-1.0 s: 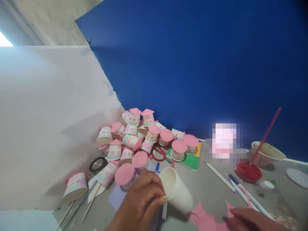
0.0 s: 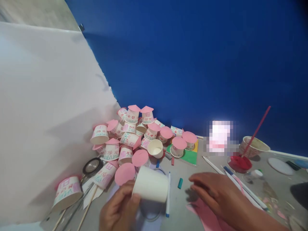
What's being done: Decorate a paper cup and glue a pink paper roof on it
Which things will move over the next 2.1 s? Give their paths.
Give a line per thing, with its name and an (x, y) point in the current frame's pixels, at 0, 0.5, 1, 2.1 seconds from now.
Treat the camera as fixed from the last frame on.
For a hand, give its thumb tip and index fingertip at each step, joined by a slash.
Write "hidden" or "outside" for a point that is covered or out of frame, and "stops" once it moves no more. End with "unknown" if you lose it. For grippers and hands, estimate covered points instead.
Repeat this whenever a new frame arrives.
plain white paper cup: (151, 185) outside (209, 195) (190, 187)
left hand: (139, 186)/(139, 191) (213, 206)/(210, 216) (217, 207)/(202, 176) (188, 177)/(186, 168)
right hand: (194, 182)/(190, 185) outside/(208, 191) (233, 215)/(215, 194) (258, 203)/(258, 204)

